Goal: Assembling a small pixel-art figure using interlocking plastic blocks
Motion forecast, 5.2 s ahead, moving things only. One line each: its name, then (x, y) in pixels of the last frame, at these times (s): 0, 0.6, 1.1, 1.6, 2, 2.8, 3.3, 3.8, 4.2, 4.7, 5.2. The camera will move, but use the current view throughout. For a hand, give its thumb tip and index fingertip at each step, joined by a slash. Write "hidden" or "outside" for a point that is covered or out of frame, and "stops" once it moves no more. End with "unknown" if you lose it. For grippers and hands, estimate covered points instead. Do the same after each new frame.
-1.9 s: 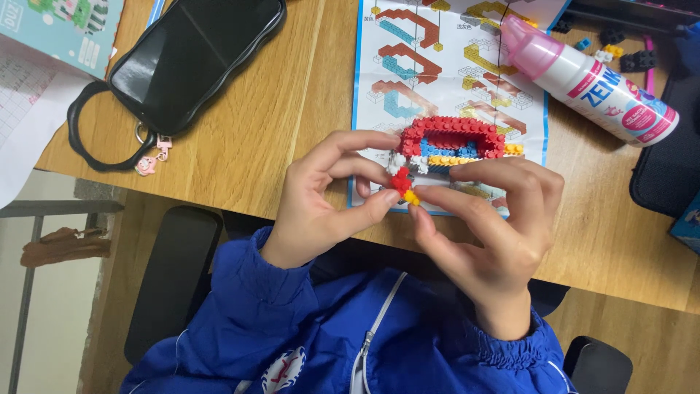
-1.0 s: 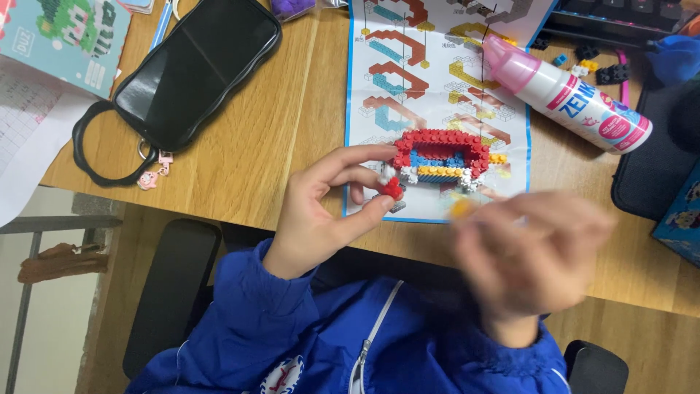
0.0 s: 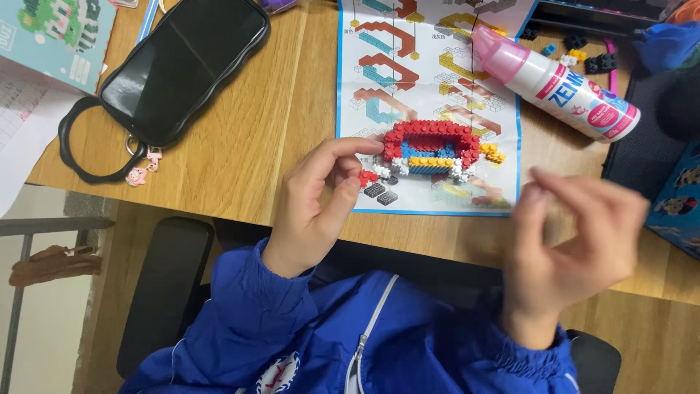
red, blue and yellow block model: (431, 149) (431, 149) (431, 149) (431, 149) (431, 149) (418, 141) stops
small red block: (367, 177) (382, 195) (387, 200) (385, 192) (382, 186) (362, 167) (375, 165) (373, 162) (379, 179) (395, 212) (388, 205)
small white block: (381, 172) (396, 193) (400, 201) (402, 199) hidden hidden hidden hidden hidden (408, 221) (388, 275)
left hand: (357, 174)/(377, 151) (374, 191)/(395, 165) (377, 192)/(396, 170) (387, 199)/(396, 171) (385, 195)/(393, 160) (367, 173)/(365, 140) (379, 173)/(376, 144) (377, 171)/(375, 146) (383, 186)/(376, 162) (396, 212)/(393, 203) (390, 210)/(380, 194)
right hand: (541, 176)/(542, 171) (408, 213)/(410, 200) (404, 209)/(408, 200) (404, 210)/(411, 198) (433, 208)/(441, 198) (436, 166)/(457, 116) (429, 166)/(461, 108) (441, 158)/(463, 106) (420, 201)/(427, 176) (414, 224)/(413, 221) (397, 276)/(393, 272)

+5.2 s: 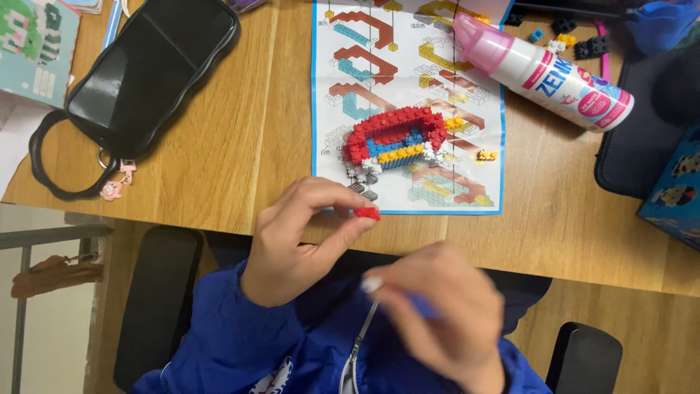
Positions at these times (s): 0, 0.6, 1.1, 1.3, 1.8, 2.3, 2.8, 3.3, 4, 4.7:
small red block: (367, 212) (371, 206) (371, 207) (384, 203) (393, 190) stops
small white block: (371, 285) (427, 194) (421, 192) stops
left hand: (369, 218)/(357, 202) (374, 219)/(372, 202) (376, 217)/(374, 203) (387, 215)/(382, 209) (396, 204)/(392, 200) (396, 198)/(392, 197) (395, 200)/(391, 197) (391, 197)/(388, 195) (389, 193)/(386, 198) (387, 194)/(388, 187)
right hand: (376, 288)/(373, 284) (433, 204)/(445, 190) (471, 182)/(486, 176) (440, 187)/(459, 162) (428, 165)/(438, 143) (430, 162)/(437, 140) (430, 165)/(437, 142) (429, 166)/(436, 142) (517, 159)/(514, 142) (485, 165)/(493, 140)

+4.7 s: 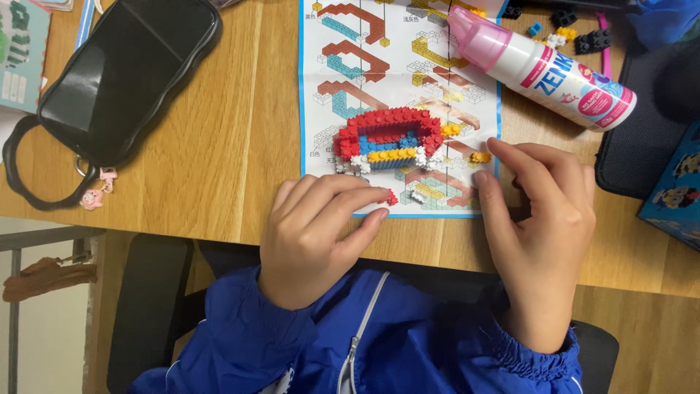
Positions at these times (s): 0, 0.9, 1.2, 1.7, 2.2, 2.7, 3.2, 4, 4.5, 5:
small white block: (417, 197) (417, 197) (417, 197) (417, 197) (417, 197) (417, 197) (417, 197) (417, 197) (420, 199) (443, 193)
left hand: (382, 203)/(382, 196) (386, 164)/(378, 151) (395, 160)/(391, 153) (392, 168)/(390, 156) (387, 168)/(390, 155) (384, 174)/(381, 135) (379, 176)/(350, 115) (373, 166)/(337, 108) (377, 168)/(345, 112) (379, 168)/(347, 115)
right hand: (484, 170)/(493, 145) (485, 170)/(487, 163) (484, 170)/(486, 163) (484, 171)/(485, 162) (481, 172)/(484, 157) (482, 172)/(483, 157) (481, 171)/(487, 153) (430, 214)/(466, 168) (426, 206)/(437, 191) (452, 194)/(460, 189)

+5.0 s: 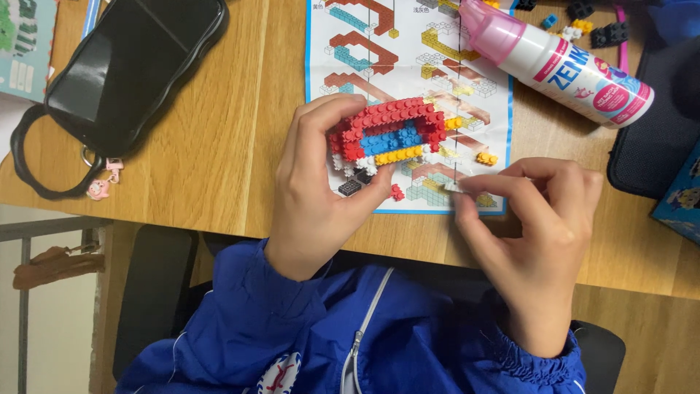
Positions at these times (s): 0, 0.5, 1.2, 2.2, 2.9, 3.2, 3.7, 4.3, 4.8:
small white block: (452, 187) (451, 187) (459, 183) (525, 148) stops
left hand: (387, 160)/(357, 106) (387, 160)/(372, 117) (389, 161)/(392, 149) (389, 157)/(389, 145) (388, 160)/(387, 148) (387, 161)/(375, 144) (383, 161)/(398, 138) (387, 164)/(377, 162) (387, 163)/(377, 163)
right hand: (461, 188)/(469, 182) (460, 188)/(465, 176) (463, 185)/(472, 177) (532, 207)/(496, 185) (531, 206)/(494, 180) (529, 208)/(493, 182) (528, 199)/(489, 186) (528, 208)/(495, 186) (544, 206)/(518, 185)

